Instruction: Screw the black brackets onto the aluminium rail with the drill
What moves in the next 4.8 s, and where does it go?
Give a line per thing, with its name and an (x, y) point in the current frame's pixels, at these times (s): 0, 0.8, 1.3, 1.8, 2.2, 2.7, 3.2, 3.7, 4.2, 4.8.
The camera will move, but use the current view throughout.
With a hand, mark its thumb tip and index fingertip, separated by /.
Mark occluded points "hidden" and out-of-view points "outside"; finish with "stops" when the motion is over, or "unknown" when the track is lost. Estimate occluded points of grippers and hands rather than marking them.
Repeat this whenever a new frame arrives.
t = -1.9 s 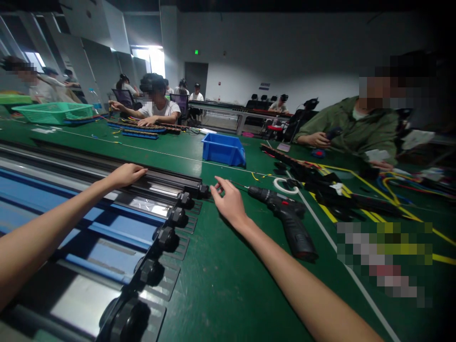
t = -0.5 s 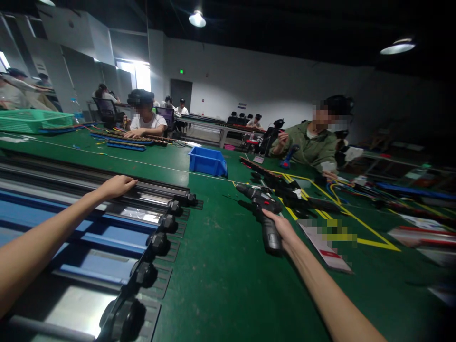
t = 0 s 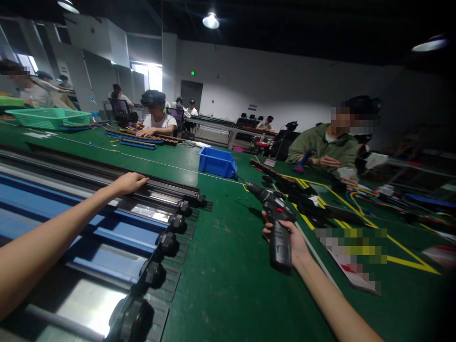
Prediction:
black cordless drill: (278, 217) (255, 202) (257, 204) (259, 204) (259, 205) (252, 209) (249, 208) (250, 209) stops
left hand: (150, 180)/(145, 186) (150, 180)/(145, 184) (181, 181)/(179, 182) (219, 194)/(219, 195) (211, 183)/(211, 182) (193, 182)/(194, 183) (195, 185)/(198, 185) (197, 185)/(199, 186) (198, 185)/(200, 186) (199, 187)/(206, 182)
right hand: (279, 221)/(269, 214) (254, 199)/(246, 198) (252, 202)/(246, 197) (252, 203)/(247, 197) (252, 204)/(245, 198) (249, 207)/(238, 204) (246, 208)/(236, 206) (246, 209)/(236, 207) (249, 203)/(237, 205) (250, 209)/(239, 203)

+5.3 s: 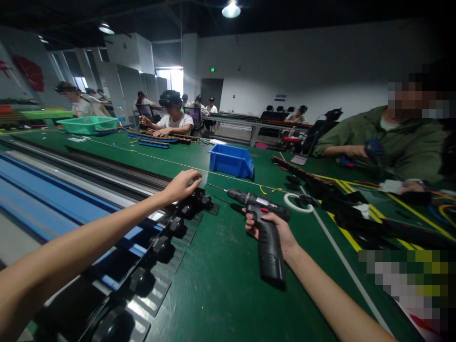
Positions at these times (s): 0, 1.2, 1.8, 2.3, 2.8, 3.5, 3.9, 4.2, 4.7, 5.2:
left hand: (202, 183)/(203, 181) (203, 198)/(198, 199) (203, 198)/(198, 200) (203, 198)/(198, 200) (203, 198)/(199, 200) (203, 199)/(199, 201) (203, 198)/(199, 201) (203, 199)/(199, 201) (212, 185)/(207, 181) (209, 193)/(210, 193)

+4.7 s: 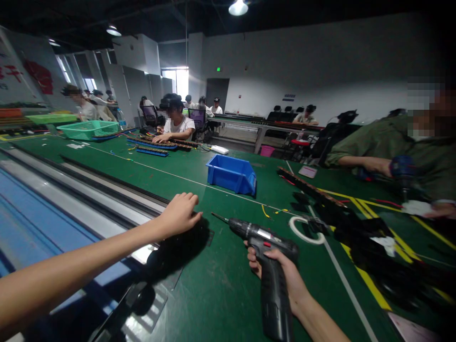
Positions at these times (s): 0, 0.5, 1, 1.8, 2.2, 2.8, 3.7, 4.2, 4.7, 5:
black cordless drill: (266, 255) (269, 257) (270, 259) (272, 263) (271, 262) (271, 261) (266, 258) stops
left hand: (203, 214)/(198, 207) (202, 217)/(204, 217) (201, 203)/(204, 204) (202, 209)/(202, 204) (203, 211)/(203, 207) (200, 208)/(204, 200) (192, 232)/(187, 230) stops

